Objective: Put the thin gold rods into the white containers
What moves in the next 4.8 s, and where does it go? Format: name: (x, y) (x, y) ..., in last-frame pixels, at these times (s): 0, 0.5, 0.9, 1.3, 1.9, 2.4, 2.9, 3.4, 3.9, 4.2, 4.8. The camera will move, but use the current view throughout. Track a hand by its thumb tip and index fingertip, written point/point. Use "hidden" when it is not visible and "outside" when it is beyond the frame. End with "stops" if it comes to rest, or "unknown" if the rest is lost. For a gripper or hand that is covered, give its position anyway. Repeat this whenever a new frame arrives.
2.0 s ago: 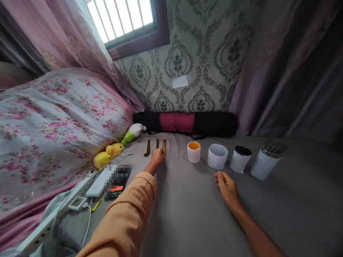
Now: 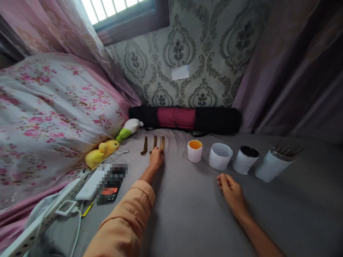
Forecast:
thin gold rod: hidden hidden hidden hidden hidden (164, 145) (165, 146) (169, 154) (175, 160) (180, 163) (180, 161)
left hand: (162, 153)/(164, 153) (162, 154)/(164, 152) (163, 153)/(165, 153) (163, 153)/(165, 153) (163, 153)/(165, 152) (165, 153)/(166, 153) (166, 155)/(168, 155) (171, 159)/(173, 160) (182, 168)/(184, 167) (187, 170)/(190, 170) (190, 172)/(192, 171)
right hand: (221, 175)/(218, 180) (221, 175)/(217, 180) (221, 175)/(217, 180) (220, 175)/(217, 180) (220, 175)/(217, 179) (220, 175)/(217, 179) (220, 175)/(217, 179) (220, 176)/(217, 180) (219, 174)/(216, 178) (214, 173)/(212, 177) (213, 174)/(210, 178)

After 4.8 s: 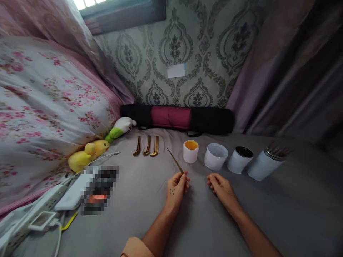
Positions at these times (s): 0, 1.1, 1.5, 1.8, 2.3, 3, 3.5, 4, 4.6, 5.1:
thin gold rod: (176, 162) (211, 171) (212, 171) (213, 171) (214, 173) (216, 180) (233, 171) (268, 143) (260, 140) (248, 146)
left hand: (187, 174)/(188, 172) (199, 193)/(205, 186) (200, 193)/(206, 191) (201, 193)/(206, 191) (203, 190)/(206, 190) (203, 192)/(205, 192) (200, 188)/(203, 189) (193, 184)/(196, 183) stops
right hand: (210, 176)/(207, 179) (212, 176)/(205, 172) (209, 177)/(205, 175) (210, 177)/(206, 175) (213, 177)/(208, 174) (238, 162)/(229, 161) (260, 152)/(251, 154) (309, 119)/(297, 124) (274, 123)/(268, 126) (254, 137)/(249, 140)

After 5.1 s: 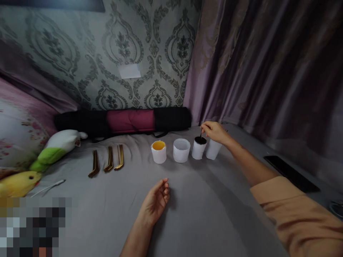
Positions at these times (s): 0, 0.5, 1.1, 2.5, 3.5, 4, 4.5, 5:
left hand: (164, 182)/(167, 180) (164, 182)/(167, 180) (164, 181)/(167, 180) (164, 181)/(167, 179) (164, 181)/(166, 180) (164, 178)/(165, 179) (149, 168)/(149, 169) (137, 164)/(139, 164)
right hand: (203, 127)/(201, 130) (201, 130)/(199, 132) (202, 129)/(200, 133) (204, 127)/(201, 129) (177, 166)/(175, 171) (175, 171)/(174, 177) stops

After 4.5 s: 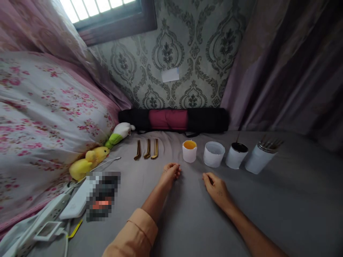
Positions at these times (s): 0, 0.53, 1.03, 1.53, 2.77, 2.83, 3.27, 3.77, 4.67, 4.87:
left hand: (179, 164)/(179, 166) (169, 159)/(170, 158) (158, 154)/(159, 153) stops

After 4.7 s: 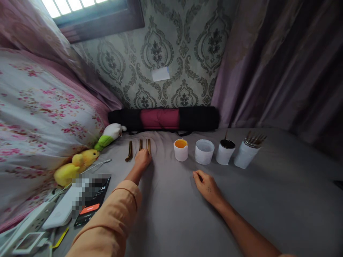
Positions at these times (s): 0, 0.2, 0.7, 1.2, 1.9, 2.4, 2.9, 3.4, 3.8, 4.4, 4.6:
thin gold rod: hidden hidden hidden (152, 147) (157, 151) (163, 156) (164, 158) (170, 154) (179, 152) (195, 158) (198, 160)
left hand: (150, 154)/(149, 154) (150, 154)/(149, 155) (149, 154)/(149, 155) (153, 151)/(153, 154) (162, 156)/(163, 155) (170, 162)/(171, 161) (172, 167)/(174, 164) (178, 172)/(180, 166) (181, 175)/(184, 169) (181, 177)/(186, 170) (182, 178)/(187, 171)
right hand: (195, 173)/(195, 180) (195, 173)/(195, 180) (195, 173)/(194, 180) (195, 173)/(194, 180) (195, 174)/(194, 180) (195, 173)/(195, 180) (194, 174)/(193, 179) (194, 174)/(193, 178) (195, 174)/(193, 176) (196, 173)/(193, 171) (196, 173)/(193, 169)

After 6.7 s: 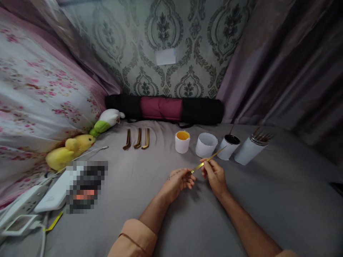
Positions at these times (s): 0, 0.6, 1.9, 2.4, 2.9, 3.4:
left hand: (189, 169)/(193, 171) (193, 174)/(196, 174) (194, 176)/(196, 176) (194, 177)/(196, 176) (194, 176)/(195, 176) (193, 174)/(195, 176)
right hand: (205, 162)/(201, 162) (206, 163)/(202, 163) (221, 154)/(214, 154) (229, 150)/(222, 151) (230, 150)/(224, 152) (233, 150)/(227, 152)

